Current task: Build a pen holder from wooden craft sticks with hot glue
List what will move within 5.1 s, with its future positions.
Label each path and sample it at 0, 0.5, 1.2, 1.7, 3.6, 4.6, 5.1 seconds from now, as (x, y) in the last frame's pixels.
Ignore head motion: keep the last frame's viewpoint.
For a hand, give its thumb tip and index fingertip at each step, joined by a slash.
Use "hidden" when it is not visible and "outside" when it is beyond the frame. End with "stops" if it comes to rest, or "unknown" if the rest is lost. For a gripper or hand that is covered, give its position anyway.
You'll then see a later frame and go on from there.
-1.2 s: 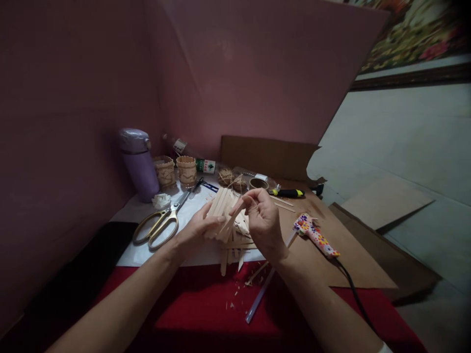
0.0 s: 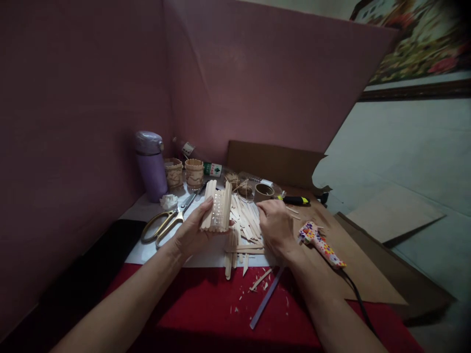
clear plastic cup covered in craft sticks: (217, 207) (218, 208) (221, 211) (216, 206) (217, 206) (215, 209) (224, 216)
left hand: (215, 198)/(223, 201) (221, 204)/(225, 205) (223, 207)/(228, 204) (221, 202)/(219, 197) unknown
right hand: (258, 208)/(254, 210) (225, 228)/(218, 226) (242, 215)/(237, 215) (227, 227)/(224, 229) (229, 227)/(227, 228) (243, 222)/(242, 226) (244, 216)/(237, 209)

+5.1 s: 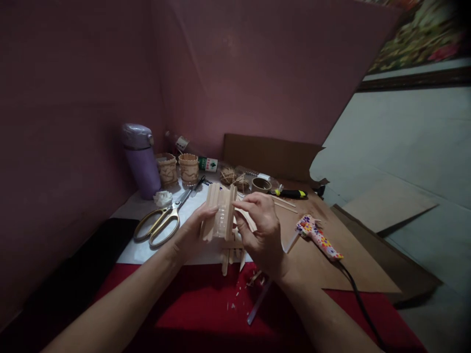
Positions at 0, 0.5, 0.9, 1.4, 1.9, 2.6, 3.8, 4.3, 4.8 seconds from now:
left hand: (220, 207)/(228, 204) (228, 214)/(231, 201) (232, 217)/(231, 202) (233, 216)/(232, 204) (219, 204)/(223, 201) (233, 220)/(226, 201) (223, 206)/(220, 192) (210, 197)/(213, 203) (222, 209)/(223, 209)
right hand: (239, 212)/(232, 205) (235, 217)/(229, 213) (240, 212)/(235, 217) (237, 216)/(234, 219) (244, 213)/(242, 220) (241, 221)/(231, 218) (216, 227)/(233, 197) (233, 225)/(234, 198) (235, 224)/(235, 197)

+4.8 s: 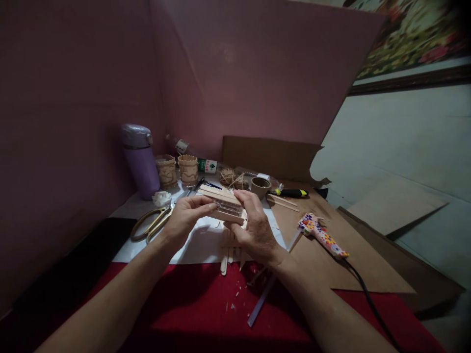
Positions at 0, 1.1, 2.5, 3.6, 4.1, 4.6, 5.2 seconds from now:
left hand: (219, 204)/(220, 204) (221, 208)/(223, 205) (233, 211)/(230, 209) (225, 203)/(221, 205) (226, 206)/(223, 207) (231, 210)/(229, 209) (233, 214)/(235, 211)
right hand: (233, 221)/(232, 192) (232, 214)/(234, 190) (237, 209)/(234, 210) (259, 190)/(255, 193) (236, 210)/(234, 215) (231, 212)/(227, 214) (228, 214)/(229, 215)

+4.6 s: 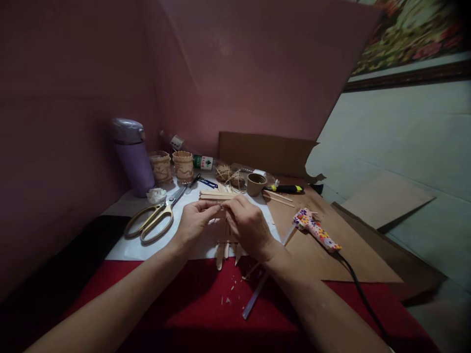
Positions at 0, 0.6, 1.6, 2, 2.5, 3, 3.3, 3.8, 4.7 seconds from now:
clear plastic cup covered in craft sticks: (220, 203) (221, 204) (221, 205) (228, 190) (234, 194) (230, 196) stops
left hand: (226, 206)/(224, 205) (228, 210)/(230, 208) (225, 202)/(221, 203) (230, 191)/(228, 192) (243, 198)/(244, 198) (236, 204)/(241, 203) (234, 205)/(241, 206) (234, 200)/(232, 201) (237, 204)/(243, 204)
right hand: (226, 208)/(222, 210) (223, 210)/(224, 211) (261, 181)/(256, 185) (254, 189)/(253, 197) (242, 198)/(237, 200) (235, 201)/(231, 201) (234, 202)/(234, 205) (262, 181)/(258, 185) (236, 197)/(236, 203)

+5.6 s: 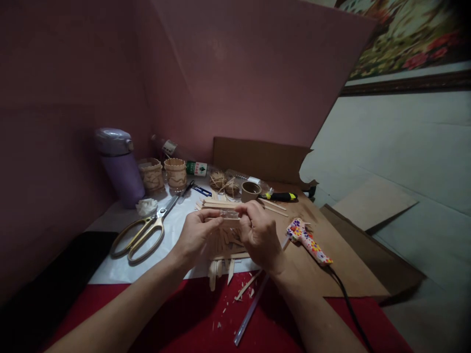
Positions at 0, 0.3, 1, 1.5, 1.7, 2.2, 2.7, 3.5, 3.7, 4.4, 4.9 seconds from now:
left hand: (231, 219)/(228, 215) (233, 221)/(231, 217) (233, 221)/(230, 220) (234, 225)/(233, 218) (232, 227)/(234, 220) (233, 226)/(237, 222) (232, 220)/(230, 217) (231, 223)/(235, 222) (233, 221)/(234, 219) (226, 214)/(224, 214) (224, 213)/(226, 215)
right hand: (245, 214)/(235, 213) (233, 217)/(227, 216) (254, 202)/(251, 206) (233, 220)/(229, 220) (229, 221)/(227, 221) (238, 213)/(235, 218) (240, 214)/(238, 220) (231, 218)/(230, 222) (231, 216)/(230, 220) (243, 207)/(244, 216) (243, 217)/(232, 215)

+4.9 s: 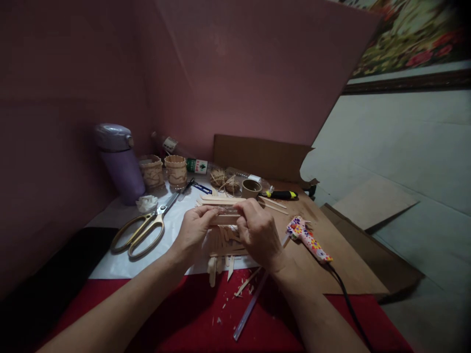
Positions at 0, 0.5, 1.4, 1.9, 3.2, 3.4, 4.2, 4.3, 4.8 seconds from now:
left hand: (224, 210)/(226, 212) (228, 218)/(226, 215) (231, 217)/(231, 214) (234, 210)/(234, 206) (222, 207)/(220, 206) (221, 206)/(219, 207) (225, 211)/(227, 208) (226, 210)/(227, 206) (219, 206)/(217, 208)
right hand: (243, 214)/(232, 212) (236, 214)/(230, 214) (235, 216)/(231, 219) (236, 209)/(232, 212) (247, 204)/(243, 208) (246, 203)/(243, 206) (240, 211)/(239, 214) (241, 209)/(239, 212) (273, 193)/(271, 197)

